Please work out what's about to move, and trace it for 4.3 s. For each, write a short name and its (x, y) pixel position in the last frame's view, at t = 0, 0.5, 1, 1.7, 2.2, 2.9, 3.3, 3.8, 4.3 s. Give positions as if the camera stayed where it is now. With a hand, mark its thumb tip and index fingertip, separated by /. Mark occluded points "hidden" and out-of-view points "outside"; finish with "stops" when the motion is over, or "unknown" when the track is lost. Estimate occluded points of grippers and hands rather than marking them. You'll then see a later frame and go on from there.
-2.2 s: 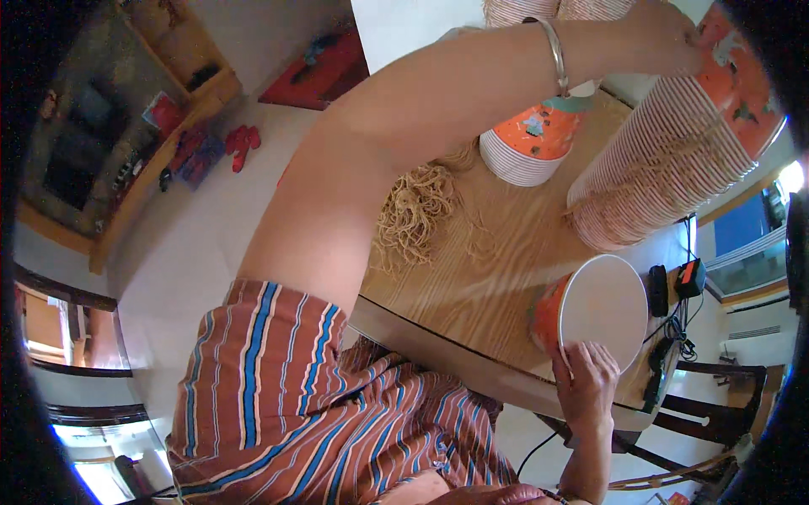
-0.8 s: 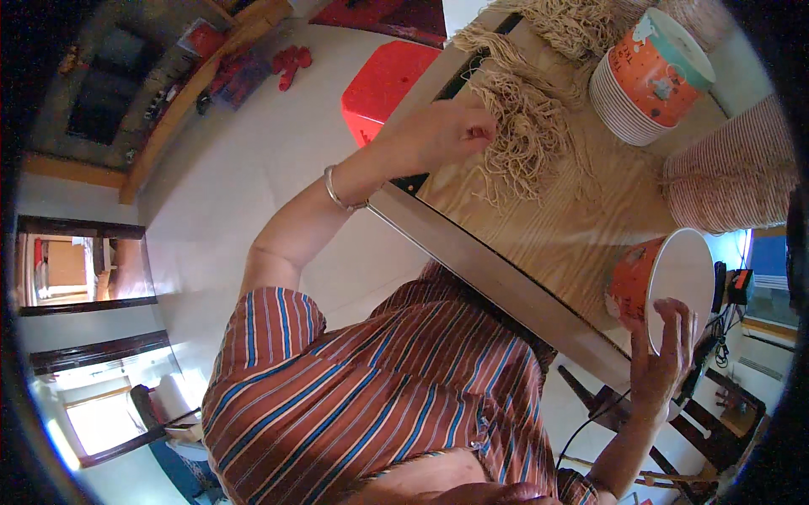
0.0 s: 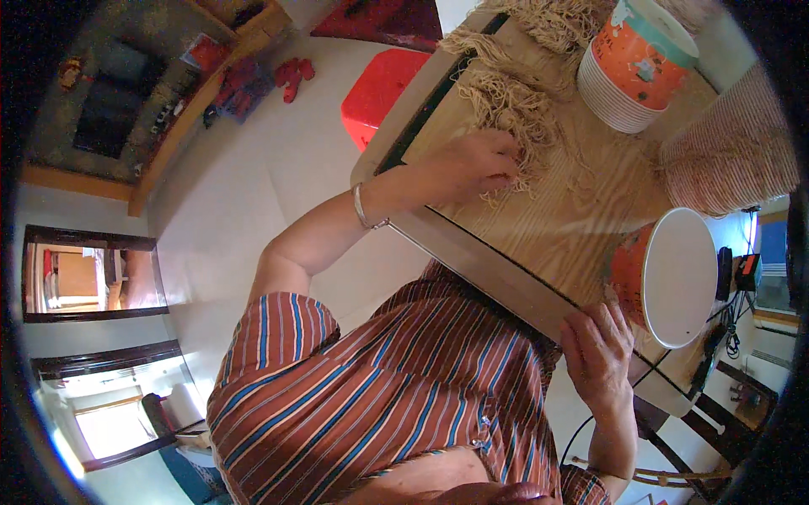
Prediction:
piece of twine: hidden hidden (665, 189) (741, 222) (757, 247) (658, 298) stops
left hand: (499, 182)/(506, 174) (535, 152)/(538, 140) (647, 174)/(655, 158) (653, 168)/(652, 149) (643, 178)/(639, 169) (692, 245)/(696, 234) (689, 248)/(691, 232) (716, 221)/(670, 224) (699, 248)/(680, 245)
right hand: (565, 330)/(573, 325) (559, 260)/(563, 252) (626, 185)/(637, 164) (772, 257)/(765, 246) (787, 293)/(784, 282) (699, 263)/(703, 231) (681, 250)/(689, 240) (697, 270)/(695, 262) (690, 264)/(691, 256)

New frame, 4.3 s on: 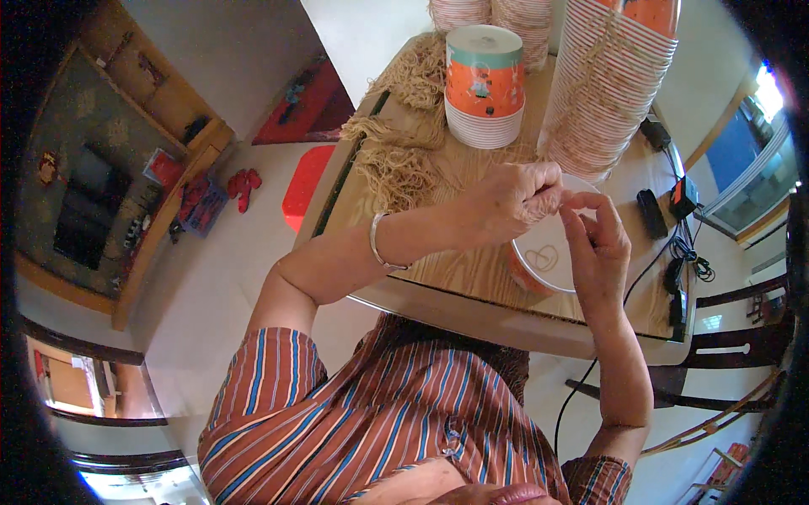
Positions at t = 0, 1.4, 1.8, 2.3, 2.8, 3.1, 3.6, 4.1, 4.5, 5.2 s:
orange paper bowl with white inside: (546, 250) (546, 250) (553, 233) (557, 241) stops
left hand: (562, 196)/(548, 204) (544, 196)/(537, 188) (523, 181)/(523, 178) (517, 197)/(523, 192) (517, 200)/(525, 196) (515, 204)/(523, 197) (512, 207)/(520, 199) (510, 211)/(514, 201) (507, 213)/(515, 201) (497, 195)/(502, 197)
right hand: (565, 214)/(564, 207) (556, 200)/(557, 193) (546, 206)/(545, 211) (537, 210)/(538, 216) (532, 210)/(533, 212) (532, 209)/(528, 212) (528, 209)/(525, 212) (528, 208)/(524, 213) (523, 209)/(522, 214) (523, 215)/(523, 220)

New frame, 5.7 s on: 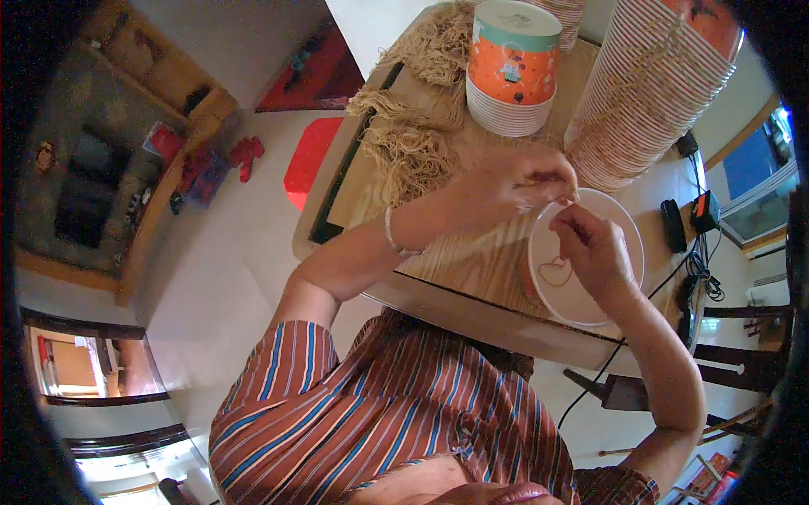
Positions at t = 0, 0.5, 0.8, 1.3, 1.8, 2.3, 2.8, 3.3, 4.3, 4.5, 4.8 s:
piece of twine: (554, 268) (555, 260) (560, 263) (569, 268) (564, 258) (566, 256) (558, 232) (563, 234) (571, 266) stops
left hand: (563, 192)/(568, 185) (585, 209)/(585, 211) (588, 215)/(591, 214) (568, 229)/(576, 217) (553, 258)/(559, 252) (554, 252)/(555, 247) (551, 232)/(551, 228) (562, 229)/(561, 221) (556, 234)/(558, 229) stops
right hand: (557, 227)/(555, 230) (561, 246)/(560, 205) (567, 241)/(568, 211) (572, 225)/(571, 245) (574, 227)/(568, 245) (570, 231)/(563, 245) (564, 237)/(565, 240) (567, 235)/(571, 229) (569, 228)/(570, 231) (567, 234)/(569, 236) (569, 233)/(573, 229)

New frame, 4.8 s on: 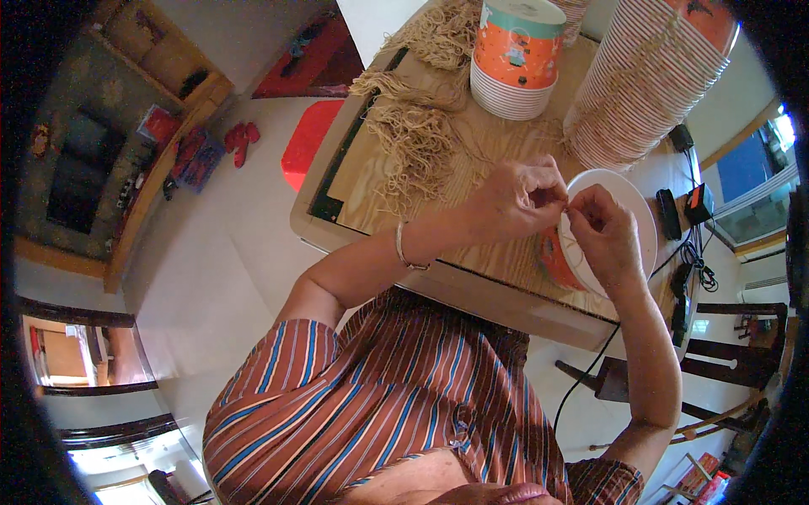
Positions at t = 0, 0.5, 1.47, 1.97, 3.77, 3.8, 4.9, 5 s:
piece of twine: (571, 240) (564, 226) (570, 234) (563, 226) (564, 234) (564, 234) (566, 202) (557, 203)
right hand: (571, 212)/(574, 209) (571, 213)/(573, 208) (575, 207)/(579, 197) (569, 213)/(573, 207) (572, 202)/(573, 193) (569, 205)/(572, 195) (581, 196)/(585, 202) (576, 198)/(578, 207)

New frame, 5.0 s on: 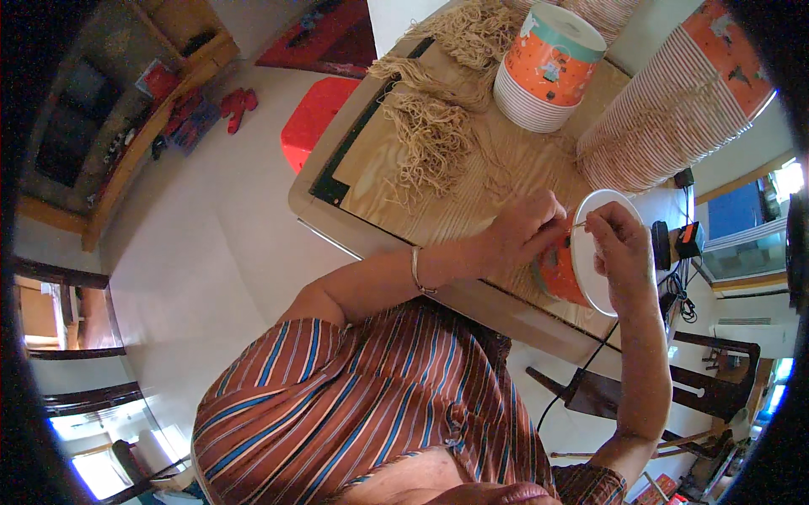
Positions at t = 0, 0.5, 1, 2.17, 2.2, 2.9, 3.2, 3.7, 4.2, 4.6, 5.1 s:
orange paper bowl with white inside: (588, 258) (586, 255) (587, 257) (585, 238) (588, 232) (586, 244) (586, 253) (570, 264) (577, 254) (569, 264) (572, 250)
piece of twine: (579, 226) (572, 239) (583, 229) (625, 202) (630, 205) (629, 299) (629, 299) (587, 208) (620, 190) (593, 193) (596, 193)
left hand: (564, 235)/(562, 223) (565, 229)/(568, 215) (561, 235)/(560, 229) (584, 297)/(593, 281) (585, 282)/(594, 262) (560, 180)/(566, 175) (588, 227)/(596, 216) (583, 217)/(583, 204) (579, 221)/(581, 211) (580, 222)/(579, 210) (574, 209)/(573, 203)
right hand: (591, 222)/(590, 230) (581, 220)/(582, 224) (599, 216)/(600, 199) (647, 181)/(639, 176) (650, 181)/(640, 180) (679, 257)/(668, 273) (665, 261)/(673, 233) (598, 226)/(603, 192) (601, 231)/(601, 221) (587, 220)/(589, 199) (589, 220)/(589, 222)

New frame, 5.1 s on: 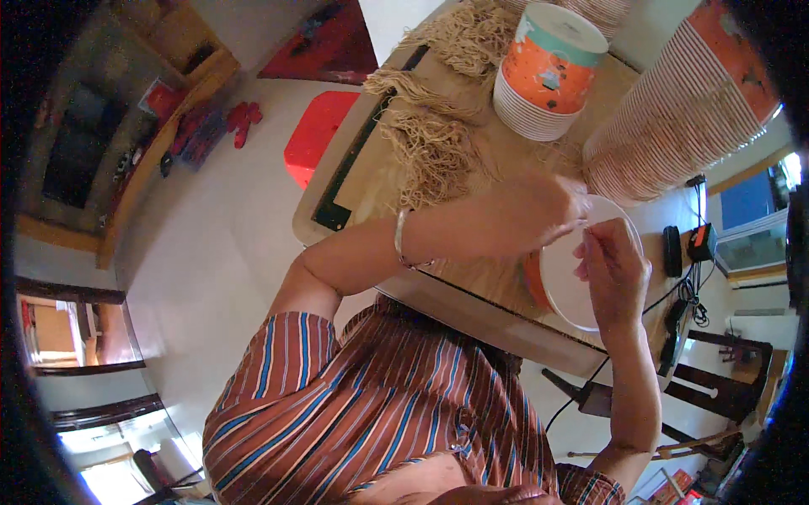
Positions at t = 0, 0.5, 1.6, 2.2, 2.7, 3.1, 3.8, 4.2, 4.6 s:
orange paper bowl with white inside: (574, 269) (577, 271) (584, 270) (581, 272) (584, 284) (584, 301) stops
piece of twine: (589, 225) (598, 247) (656, 275) (612, 242) (603, 233) (591, 252) (588, 258) (587, 258) (595, 262)
left hand: (575, 229)/(575, 221) (590, 235)/(567, 222) (578, 248)/(577, 240) (582, 241)/(584, 229) (567, 230)/(558, 220) (560, 259)/(548, 246) (553, 261)/(554, 235) (556, 263)/(558, 238) (575, 246)/(571, 239)
right hand: (591, 237)/(591, 239) (594, 246)/(591, 249) (590, 257)/(588, 257) (594, 247)/(594, 253) (593, 244)/(585, 250) (581, 263)/(575, 271) (580, 264)/(570, 270) (581, 263)/(570, 269) (581, 279)/(573, 283)

